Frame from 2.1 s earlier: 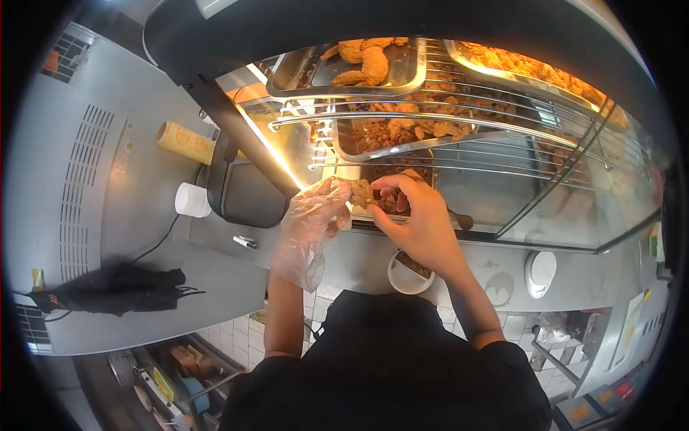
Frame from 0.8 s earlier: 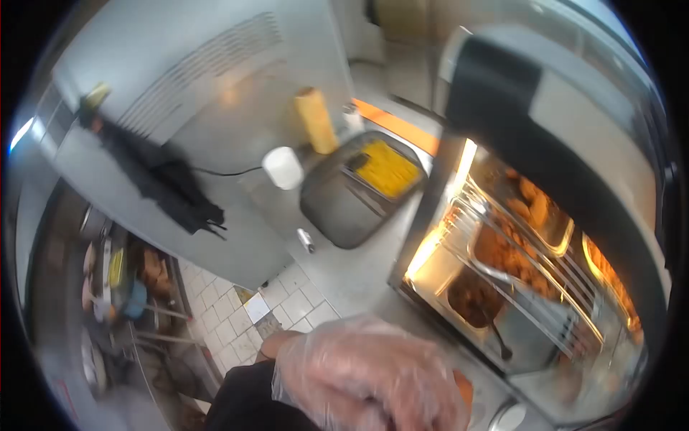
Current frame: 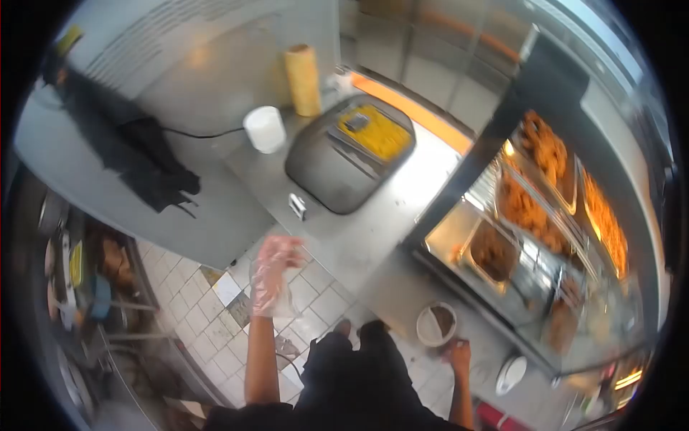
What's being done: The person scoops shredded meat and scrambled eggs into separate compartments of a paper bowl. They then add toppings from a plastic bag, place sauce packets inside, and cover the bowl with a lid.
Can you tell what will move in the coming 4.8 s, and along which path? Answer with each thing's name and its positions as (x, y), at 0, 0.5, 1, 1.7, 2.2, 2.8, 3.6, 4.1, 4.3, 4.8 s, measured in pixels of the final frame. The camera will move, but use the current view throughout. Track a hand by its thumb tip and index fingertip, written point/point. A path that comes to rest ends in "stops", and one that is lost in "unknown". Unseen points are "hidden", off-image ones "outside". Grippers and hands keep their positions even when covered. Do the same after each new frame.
white divided bowl insert with shredded meat: (436, 324) (436, 323) (469, 388) outside (479, 368) (458, 330) stops
left hand: (284, 253)/(288, 250) (279, 362)/(279, 358) (353, 328)/(354, 328) outside (479, 365)/(478, 360) (511, 298)/(506, 293) (456, 316)/(452, 315) (484, 314)/(485, 310) (502, 288)/(504, 280) (463, 311)/(462, 303)
right hand: (452, 341)/(455, 341) (448, 335)/(451, 334) (476, 401)/(477, 398) outside (489, 376)/(487, 372) (473, 337)/(473, 334) stops

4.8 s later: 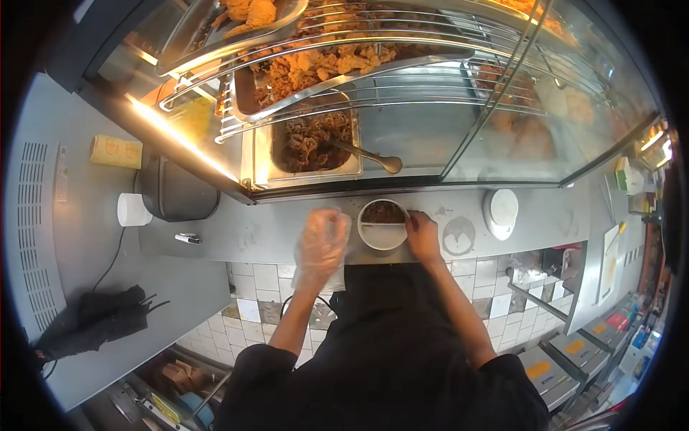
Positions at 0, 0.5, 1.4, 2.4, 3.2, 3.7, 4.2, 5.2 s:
white divided bowl insert with shredded meat: (383, 224) (408, 228) (531, 327) (569, 383) (613, 354) (635, 318) (654, 261) (654, 178)
left hand: (338, 221)/(330, 214) (379, 223)/(376, 221) (533, 299)/(529, 298) (570, 367)/(565, 364) (595, 326)/(592, 325) (610, 298)/(608, 295) (612, 284)/(611, 283) (639, 214)/(636, 214)
right hand: (409, 218)/(408, 214) (434, 222)/(433, 217) (548, 344)/(548, 340) (569, 396)/(569, 395) (613, 364)/(612, 363) (637, 326)/(636, 325) (656, 268)/(655, 266) (657, 183)/(657, 181)

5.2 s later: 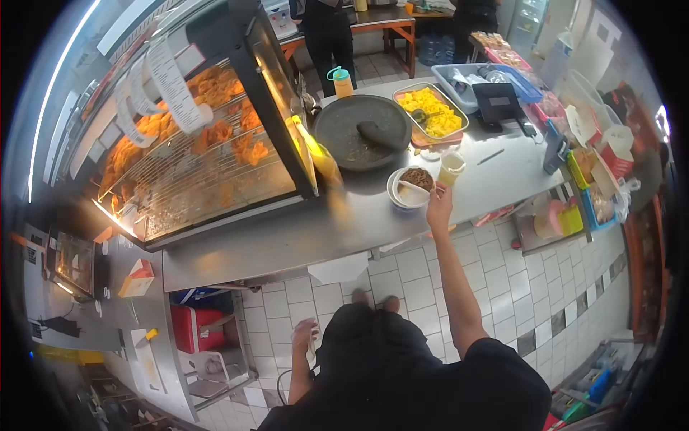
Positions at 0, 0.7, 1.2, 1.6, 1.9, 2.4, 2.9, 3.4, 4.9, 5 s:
white divided bowl insert with shredded meat: (413, 186) (405, 193) (405, 193) (408, 189) (406, 194) (431, 212) (537, 215) (544, 172) (526, 151) (526, 151)
blue and white paper bowl: (401, 199) (401, 199) (404, 198) (407, 197) (407, 204) (423, 217) (530, 220) (538, 176) (520, 157) (520, 157)
printed order receipt: (140, 92) (140, 92) (140, 92) (136, 90) (151, 106) (292, 26) (516, 147) (509, 164) hidden (506, 178)
clear plastic glove: hidden hidden hidden hidden hidden hidden hidden hidden (482, 160) (470, 152)
left hand: (311, 320)/(313, 319) (314, 285)/(316, 288) (202, 248)/(204, 244) (139, 105)/(145, 106) (154, 134)/(151, 130) (402, 81)/(402, 78) (509, 159)/(506, 162) (502, 178)/(496, 177) (507, 158)/(496, 138) (485, 144)/(471, 130)
right hand: (432, 192)/(437, 185) (331, 116)/(309, 110) (282, 130)/(267, 125) (422, 199)/(429, 205) (420, 208)/(421, 206) (448, 219)/(452, 221) (545, 228)/(546, 231) (552, 185)/(551, 187) (497, 122)/(498, 126) (491, 117)/(491, 119)

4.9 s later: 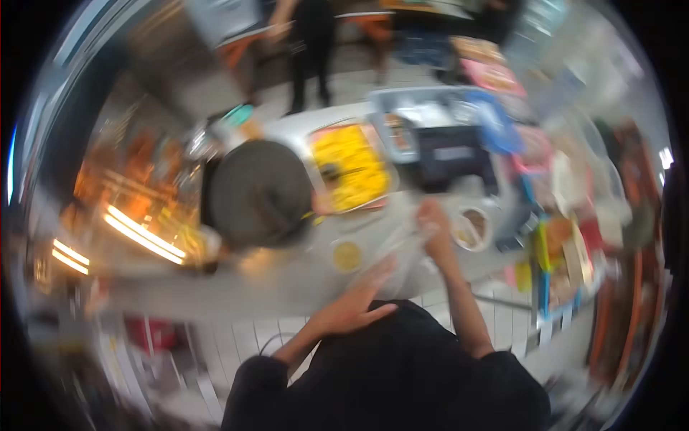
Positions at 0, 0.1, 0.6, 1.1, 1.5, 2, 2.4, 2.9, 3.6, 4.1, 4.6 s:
dark green pencil: (418, 231) (418, 231) (418, 231) (429, 226) (422, 267) (461, 261) (458, 253) (460, 256) (396, 229) stops
black scoop with metal handle: (331, 171) (331, 171) (331, 171) (331, 171) (331, 171) (331, 171) (331, 171) (331, 171) (329, 171) (324, 142) (337, 199)
clear plastic glove: (398, 242) (371, 245) (234, 207) (232, 220) stops
left hand: (389, 301)/(390, 261) (361, 279)/(352, 248) (226, 214)/(204, 214) (419, 236)/(415, 226) (427, 264)/(425, 258) (437, 254)/(448, 230) (433, 257)/(447, 230) (434, 257)/(448, 228) (366, 268)/(382, 239) (340, 208)/(340, 222) (337, 207)/(339, 217)
right hand: (418, 215)/(420, 218) (410, 206)/(412, 207) (429, 300)/(434, 293) (426, 288)/(431, 290) (437, 261)/(433, 262) (468, 254)/(468, 249) (466, 249)/(467, 244) (467, 249)/(465, 249) (344, 173)/(344, 168) (332, 148)/(327, 135) (340, 197)/(339, 187)

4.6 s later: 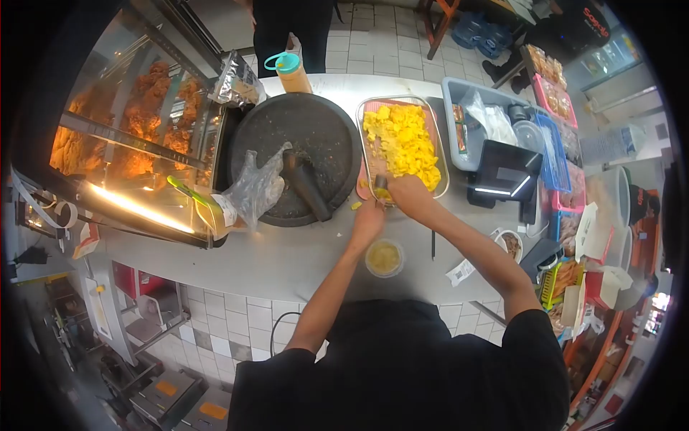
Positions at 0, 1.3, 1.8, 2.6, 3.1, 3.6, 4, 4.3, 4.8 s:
black scoop with metal handle: (382, 187) (509, 261) (405, 176) (384, 158) stops
left hand: (383, 200)/(382, 210) (385, 207)/(385, 214) (379, 209)/(380, 214) (536, 428)/(564, 382) (593, 342)/(575, 337) (565, 408)/(568, 382) (379, 382)/(370, 362) (210, 243)/(184, 237) unknown
right hand: (390, 191)/(392, 179) (505, 282)/(521, 267) (435, 215)/(441, 197) (427, 292)/(431, 286) (454, 309)/(458, 318) (434, 309)/(436, 309) (406, 316)/(410, 320) (350, 314)/(359, 318) (328, 313)/(335, 307)

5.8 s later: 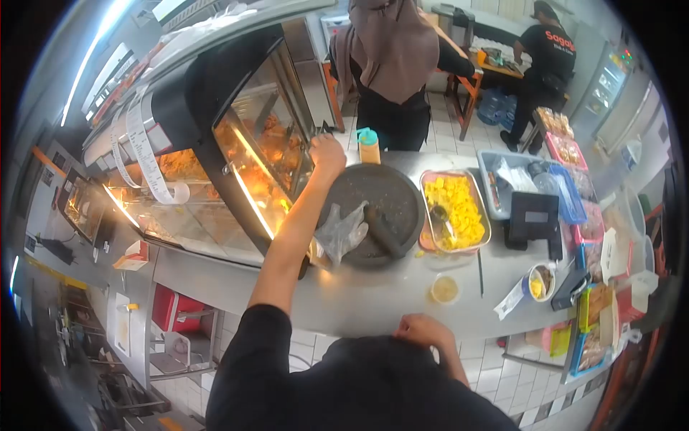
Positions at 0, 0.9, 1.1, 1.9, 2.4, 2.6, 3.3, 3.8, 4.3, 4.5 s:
small plastic topping bag: hidden hidden hidden (377, 276) (387, 286) (389, 286) (389, 284) (392, 286) stops
left hand: (337, 154)/(327, 145) (327, 151)/(316, 150) (323, 146)/(320, 150) (391, 299)/(392, 299) (388, 301)/(384, 295) (383, 288)/(382, 283) (390, 289)/(389, 288) (393, 296)/(391, 301) stops
right hand: (397, 335)/(405, 332) (393, 295)/(391, 284) (387, 309)/(383, 300) (392, 300)/(389, 296) (387, 294)/(392, 291) (386, 293)/(396, 287) (394, 297)/(395, 298) (392, 300)/(395, 307) stops

